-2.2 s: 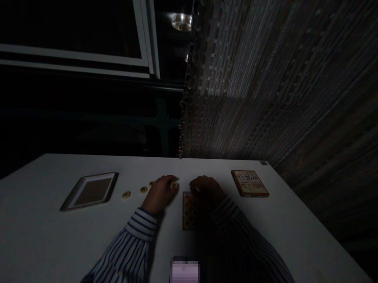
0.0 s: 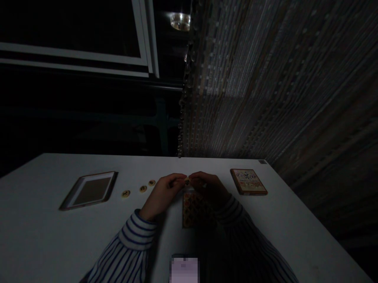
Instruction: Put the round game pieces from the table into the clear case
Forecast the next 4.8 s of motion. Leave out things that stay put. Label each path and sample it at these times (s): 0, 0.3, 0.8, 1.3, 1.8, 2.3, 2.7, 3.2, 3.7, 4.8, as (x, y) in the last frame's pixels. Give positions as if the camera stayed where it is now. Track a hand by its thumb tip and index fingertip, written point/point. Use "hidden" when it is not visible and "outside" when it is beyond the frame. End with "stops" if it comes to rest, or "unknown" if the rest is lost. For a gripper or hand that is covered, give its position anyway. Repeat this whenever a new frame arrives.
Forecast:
right hand: (192, 184)/(189, 180) (192, 184)/(188, 181) (192, 184)/(187, 181) (193, 184)/(189, 179) (192, 184)/(188, 181) (191, 185)/(187, 182) (193, 184)/(188, 180) (192, 184)/(189, 182) (191, 187)/(188, 184) (188, 191)/(186, 185)

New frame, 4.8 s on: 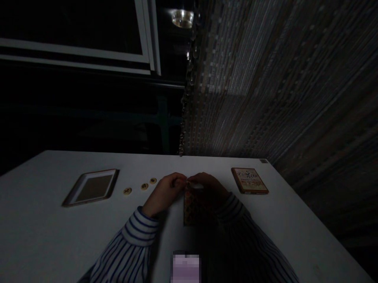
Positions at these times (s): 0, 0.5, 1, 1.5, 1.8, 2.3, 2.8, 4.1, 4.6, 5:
left hand: (184, 182)/(188, 180) (182, 183)/(186, 179) (179, 189)/(183, 184) (178, 191)/(183, 184) (178, 192)/(183, 185) (179, 192)/(184, 186) (179, 193)/(183, 186) (178, 189)/(182, 188) stops
right hand: (190, 189)/(187, 183) (191, 193)/(188, 186) (189, 198)/(193, 196) (189, 201)/(192, 198) (189, 201)/(192, 199) (189, 201)/(192, 199) (188, 201)/(193, 199) (193, 201)/(190, 194) (189, 202)/(190, 198) (190, 203)/(192, 199)

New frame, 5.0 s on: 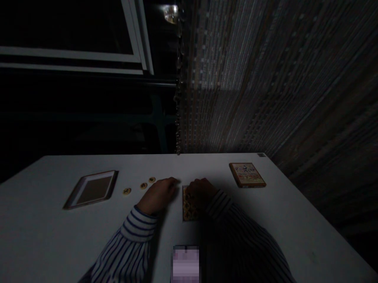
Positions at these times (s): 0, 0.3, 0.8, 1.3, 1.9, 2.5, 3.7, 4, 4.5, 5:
round wooden game piece: (152, 180) (152, 180) (152, 180) (152, 180) (152, 180) (151, 180) (158, 183) (164, 184) (175, 186) (178, 191)
left hand: (175, 187)/(180, 184) (172, 176)/(174, 172) (139, 164)/(139, 161) (144, 179)/(144, 175) (153, 183)/(152, 175) (152, 181)/(152, 175) (161, 184)/(158, 178) (168, 185)/(164, 179) (180, 188)/(177, 182) (181, 192)/(180, 188)
right hand: (188, 199)/(190, 195) (194, 186)/(192, 184) (195, 178)/(193, 177) (190, 180)/(188, 179) (174, 192)/(172, 188) (176, 193)/(173, 188) (190, 183)/(186, 178) (191, 181)/(188, 176) (193, 181)/(190, 176) (189, 182)/(186, 177)

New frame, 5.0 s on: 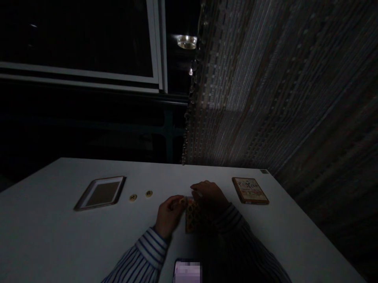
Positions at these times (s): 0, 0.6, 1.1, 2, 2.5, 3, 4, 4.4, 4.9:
right hand: (193, 193)/(190, 188) (189, 199)/(189, 201) unknown

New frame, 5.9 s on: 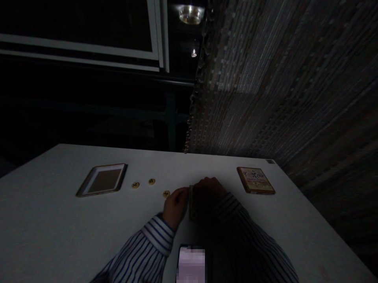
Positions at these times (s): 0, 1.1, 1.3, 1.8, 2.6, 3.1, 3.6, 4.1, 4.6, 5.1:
left hand: (187, 192)/(190, 189) (190, 197)/(193, 191) (190, 198)/(193, 191) (190, 198)/(193, 191) (182, 193)/(184, 187) (161, 193)/(161, 187) (165, 197)/(165, 189) (166, 197)/(167, 188) (167, 196)/(168, 187) (169, 195)/(166, 187)
right hand: (197, 191)/(199, 191) (219, 186)/(215, 185) (218, 188)/(216, 187) (218, 187)/(216, 187) (217, 180)/(213, 178) (205, 181)/(201, 178) (182, 202)/(179, 200) stops

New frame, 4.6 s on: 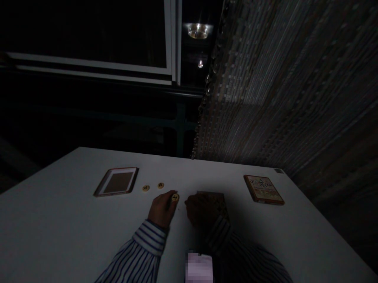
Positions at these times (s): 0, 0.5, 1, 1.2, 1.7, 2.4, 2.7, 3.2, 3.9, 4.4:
round wooden game piece: (175, 198) (177, 196) (180, 199) (185, 203) (187, 205) (190, 208) (192, 207) (192, 209) (192, 205) (190, 205)
left hand: (176, 200)/(176, 192) (178, 200)/(175, 192) (185, 203)/(181, 194) (189, 206)/(186, 198) (191, 209)/(188, 202) (193, 209)/(190, 206) (192, 208)/(191, 206) (190, 206)/(193, 204) (191, 206)/(191, 201) (188, 205)/(189, 200)
right hand: (190, 209)/(187, 208) (190, 208)/(188, 207) (193, 205)/(192, 206) (196, 205)/(195, 204) (198, 206)/(196, 206) (196, 208)/(195, 208) (196, 208)/(195, 210) (195, 209)/(193, 209) (196, 204)/(191, 199) (193, 209)/(189, 204)

